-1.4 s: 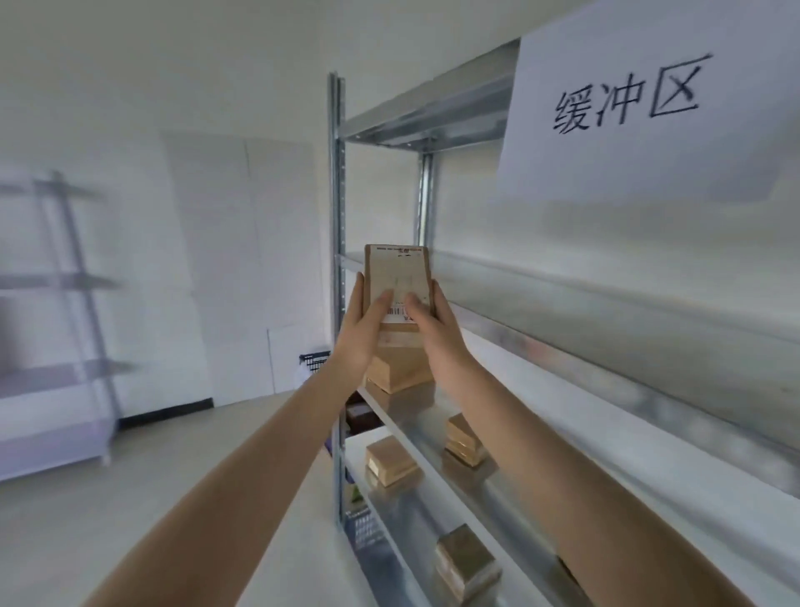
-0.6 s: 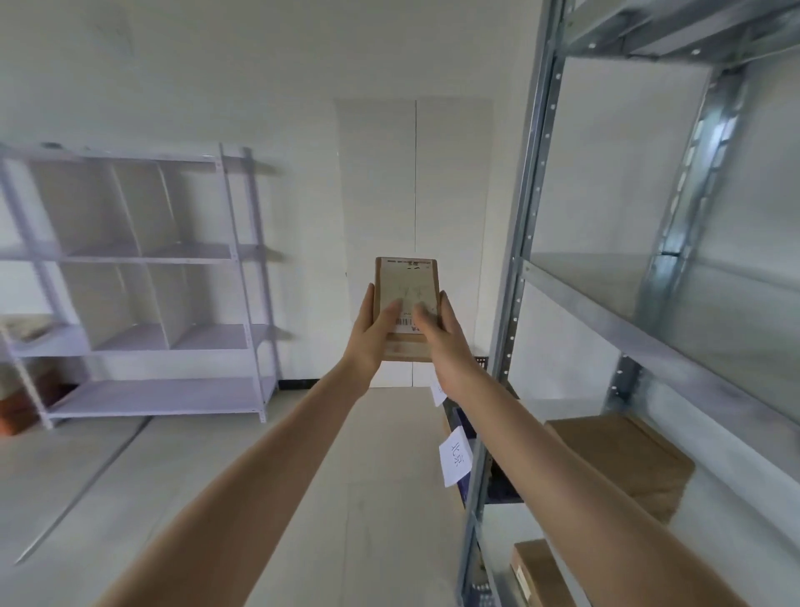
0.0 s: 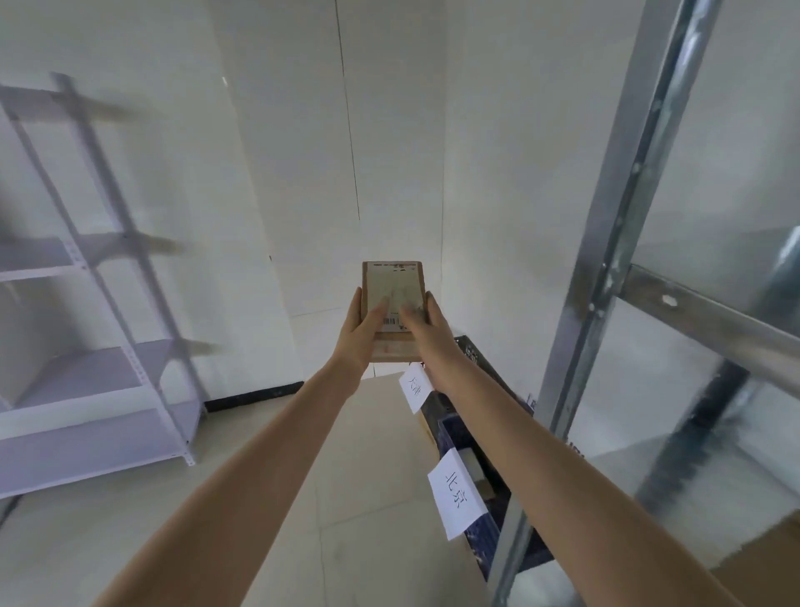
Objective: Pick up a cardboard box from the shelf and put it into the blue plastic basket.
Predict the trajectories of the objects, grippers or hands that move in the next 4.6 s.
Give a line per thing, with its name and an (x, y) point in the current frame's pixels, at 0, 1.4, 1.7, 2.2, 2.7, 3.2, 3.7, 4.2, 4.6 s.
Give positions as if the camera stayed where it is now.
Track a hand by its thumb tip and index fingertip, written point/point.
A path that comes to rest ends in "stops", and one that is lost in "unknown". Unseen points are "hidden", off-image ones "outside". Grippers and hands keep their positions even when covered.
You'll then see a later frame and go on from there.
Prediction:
small cardboard box with a cream label: (394, 309) (530, 376) (524, 423) (519, 470) (515, 480) (516, 480) (517, 474) stops
left hand: (386, 303)/(386, 284) (528, 370)/(533, 370) (519, 417)/(526, 413) (513, 467)/(518, 464) (509, 475)/(508, 474) (509, 474)/(509, 473) (510, 467)/(513, 459) (509, 455)/(523, 432) (490, 458)/(508, 440)
right hand: (400, 305)/(401, 293) (530, 377)/(543, 382) (520, 427)/(536, 440) (516, 472)/(526, 481) (511, 480)/(519, 489) (512, 481)/(521, 491) (520, 472)/(526, 494) (517, 460)/(547, 469) (498, 465)/(529, 479)

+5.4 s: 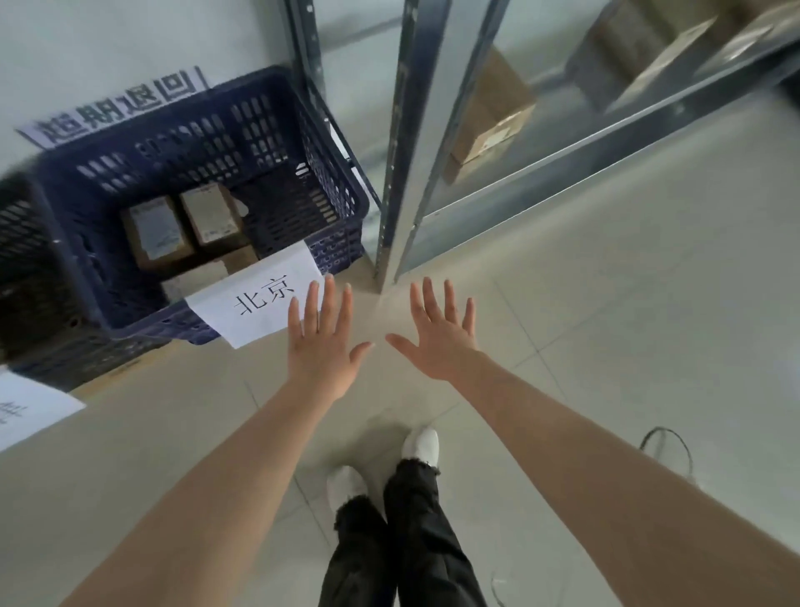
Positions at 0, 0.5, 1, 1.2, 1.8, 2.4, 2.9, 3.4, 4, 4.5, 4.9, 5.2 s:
large brown cardboard box: (652, 35) (652, 35) (652, 35) (652, 35) (652, 35) outside outside outside outside outside outside outside
left hand: (370, 335)/(340, 283) (540, 187)/outside unknown
right hand: (389, 332)/(415, 284) (622, 121)/(731, 5) unknown

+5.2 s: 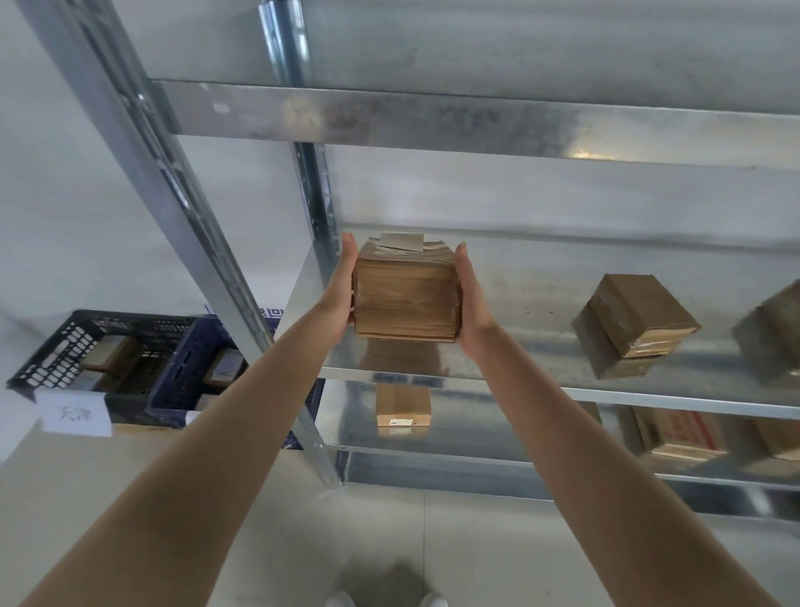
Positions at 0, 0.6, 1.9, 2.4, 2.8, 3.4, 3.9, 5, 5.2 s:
large brown cardboard box: (405, 288) (405, 270) (266, 466) (109, 463) (123, 363) (197, 319) (268, 359) (297, 379) (294, 377)
left hand: (353, 223)/(371, 249) (372, 276)/(370, 269) (246, 477)/(242, 460) (83, 474)/(93, 456) (105, 363)/(111, 359) (184, 319)/(187, 316) (260, 359)/(259, 358) (291, 383)/(282, 381) (288, 377)/(277, 376)
right hand: (446, 240)/(429, 270) (435, 297)/(432, 286) (278, 484)/(296, 450) (110, 481)/(147, 442) (131, 367)/(155, 350) (208, 325)/(228, 322) (273, 364)/(287, 364) (298, 384)/(318, 382) (300, 381)/(316, 382)

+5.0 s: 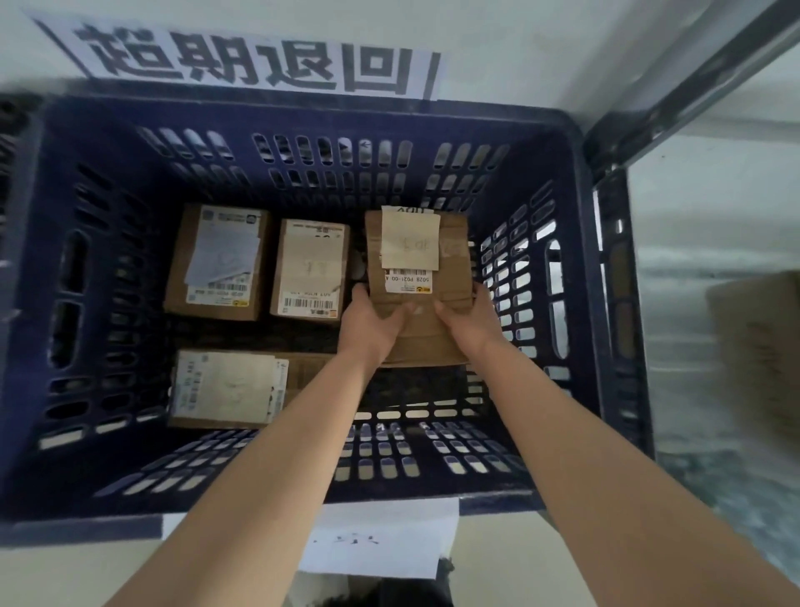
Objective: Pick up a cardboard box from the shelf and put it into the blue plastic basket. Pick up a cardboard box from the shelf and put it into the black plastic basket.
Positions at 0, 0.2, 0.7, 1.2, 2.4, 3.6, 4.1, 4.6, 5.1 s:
large brown cardboard box: (420, 285) (421, 285) (426, 334) stops
left hand: (414, 301)/(373, 287) (414, 292)/(363, 278) (371, 315)/(325, 227) outside/(284, 470) unknown
right hand: (430, 301)/(464, 284) (442, 296)/(470, 290) (432, 326)/(497, 266) outside/(511, 495) unknown

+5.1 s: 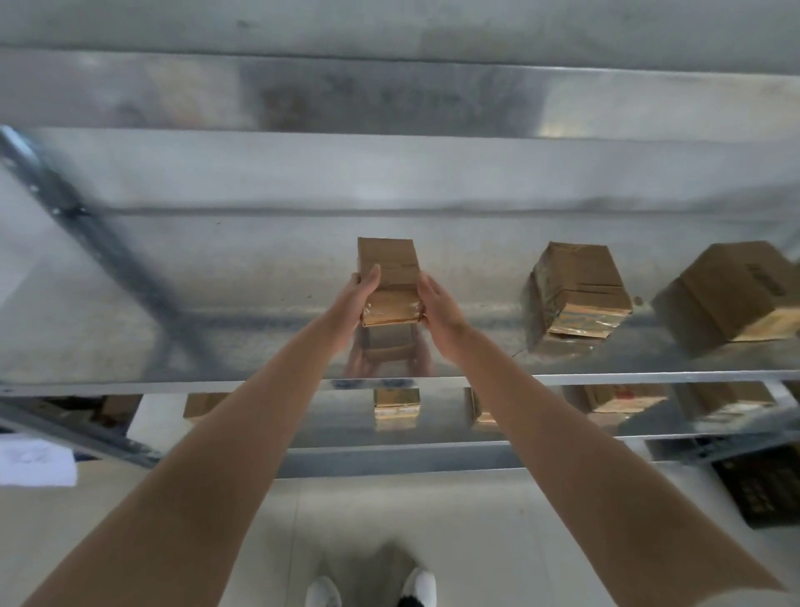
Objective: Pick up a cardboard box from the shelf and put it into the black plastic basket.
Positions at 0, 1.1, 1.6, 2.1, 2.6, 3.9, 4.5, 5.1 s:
small taped cardboard box with a barcode label: (389, 280) (372, 293) (377, 271) (377, 285) (387, 272) outside outside outside
left hand: (385, 268)/(392, 278) (330, 237)/(359, 268) (350, 289)/(354, 272) (334, 251)/(370, 272) (363, 279)/(361, 271) outside outside outside
right hand: (417, 274)/(394, 280) (391, 238)/(386, 275) (382, 293)/(396, 281) (404, 234)/(392, 270) (390, 268)/(409, 267) outside outside outside

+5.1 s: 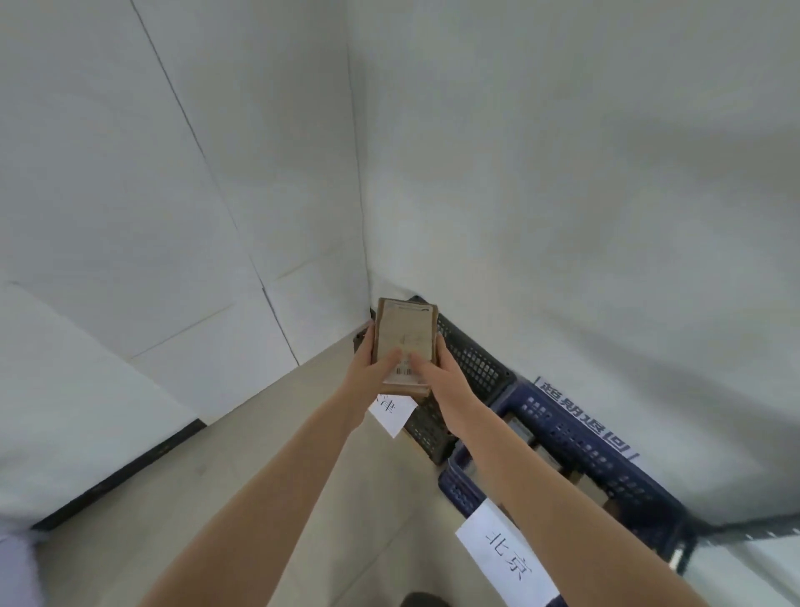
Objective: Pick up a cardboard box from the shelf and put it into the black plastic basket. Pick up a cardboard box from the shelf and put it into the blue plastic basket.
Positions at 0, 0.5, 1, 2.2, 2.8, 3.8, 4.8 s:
small taped cardboard box with a barcode label: (405, 345) (433, 292) (438, 341) (436, 366) (437, 352) hidden hidden
left hand: (399, 351)/(389, 321) (429, 296)/(428, 282) (437, 342)/(437, 335) (429, 365)/(430, 358) (433, 359)/(439, 342) (559, 385)/(593, 346) unknown
right hand: (406, 354)/(414, 329) (434, 297)/(442, 288) (435, 350)/(446, 349) (436, 370)/(444, 378) (445, 365)/(473, 365) (588, 405)/(653, 428) unknown

